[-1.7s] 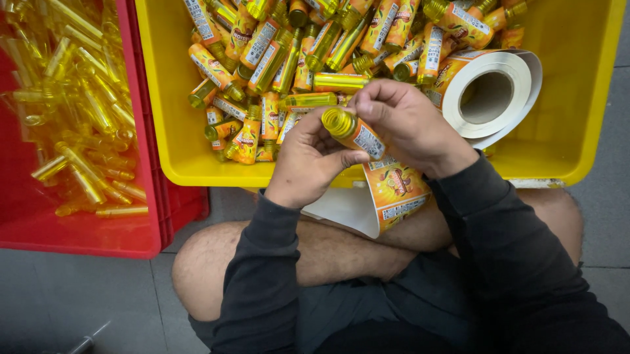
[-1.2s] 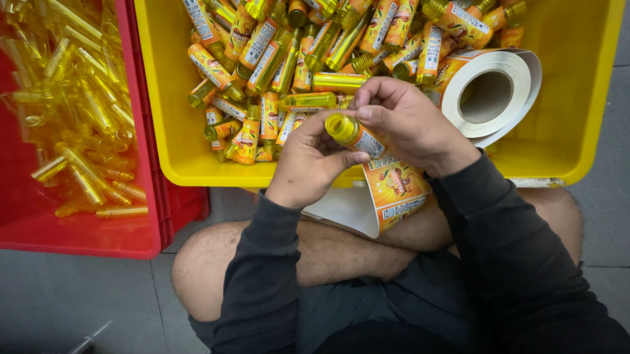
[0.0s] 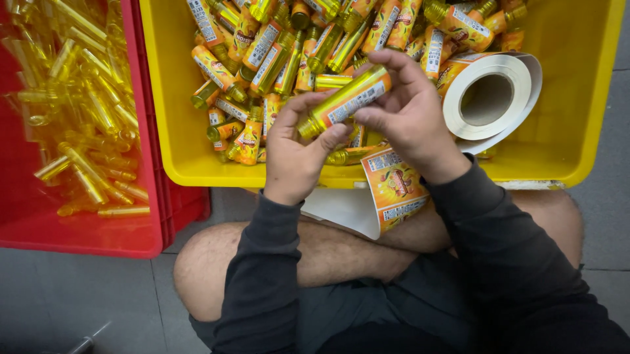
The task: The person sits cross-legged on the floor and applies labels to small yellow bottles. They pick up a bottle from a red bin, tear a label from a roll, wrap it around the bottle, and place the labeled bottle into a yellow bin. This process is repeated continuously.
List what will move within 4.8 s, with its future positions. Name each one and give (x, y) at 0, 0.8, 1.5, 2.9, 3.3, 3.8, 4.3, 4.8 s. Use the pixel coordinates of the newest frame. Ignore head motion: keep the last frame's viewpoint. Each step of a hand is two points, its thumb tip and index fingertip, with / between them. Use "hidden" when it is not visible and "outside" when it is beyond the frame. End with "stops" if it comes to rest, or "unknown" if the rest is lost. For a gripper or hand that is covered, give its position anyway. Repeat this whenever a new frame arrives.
label roll with white backing strip: (486, 98) (486, 98) (486, 98) (486, 98) (486, 98) (492, 97) (473, 101) (477, 107)
orange Passion label: (397, 187) (397, 187) (397, 187) (397, 187) (397, 187) (394, 179) (354, 138) (349, 124)
left hand: (341, 133)/(325, 100) (352, 135)/(335, 108) (324, 128)/(312, 99) (343, 135)/(326, 108) (331, 126)/(315, 97) (386, 191)/(355, 144) (322, 125)/(307, 106) (333, 156)/(315, 113)
right hand: (362, 121)/(371, 57) (362, 124)/(371, 57) (410, 71)/(368, 61) (405, 67)/(379, 69) (408, 62)/(379, 59) (427, 52)/(425, 33) (363, 136)/(371, 65) (370, 105)/(382, 75)

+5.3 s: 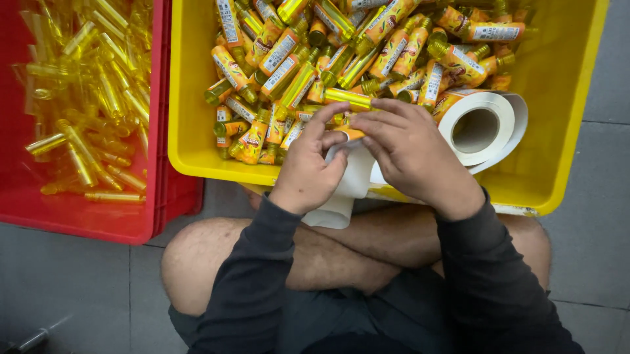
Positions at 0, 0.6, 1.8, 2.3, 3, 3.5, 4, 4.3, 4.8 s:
label roll with white backing strip: (475, 130) (477, 128) (477, 143) (495, 146) stops
orange Passion label: (346, 134) (351, 121) (201, 153) outside (22, 204) outside (146, 174) (350, 147) (423, 104)
unlabeled clear yellow bottle: hidden hidden hidden hidden hidden (39, 192) (167, 128) (304, 107) (349, 107)
left hand: (341, 157)/(345, 107) (342, 157)/(355, 105) (242, 172)/(238, 141) (61, 220)/(49, 191) (120, 188)/(117, 192) (73, 215)/(34, 183) (193, 154)/(128, 86) (296, 123)/(294, 64) (351, 136)/(338, 87)
right hand: (366, 140)/(355, 120) (389, 126)/(378, 124) (264, 172)/(289, 104) (86, 185)/(99, 186) (71, 180)/(81, 184) (58, 164)/(57, 162) (218, 152)/(207, 129) (391, 141)/(378, 121) (440, 110)/(430, 94)

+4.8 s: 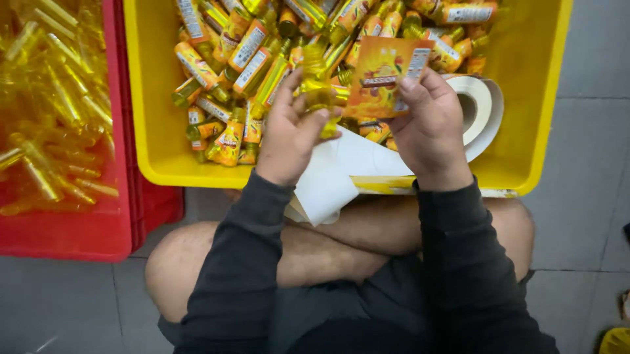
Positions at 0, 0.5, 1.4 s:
orange Passion label: (388, 78) (359, 78) (354, 88)
unlabeled clear yellow bottle: (319, 88) (297, 81) (302, 86)
left hand: (323, 118)/(305, 68) (306, 107)/(289, 69) (293, 109)/(304, 71)
right hand: (406, 85)/(396, 69) (375, 79)/(368, 68) (362, 96)/(359, 72)

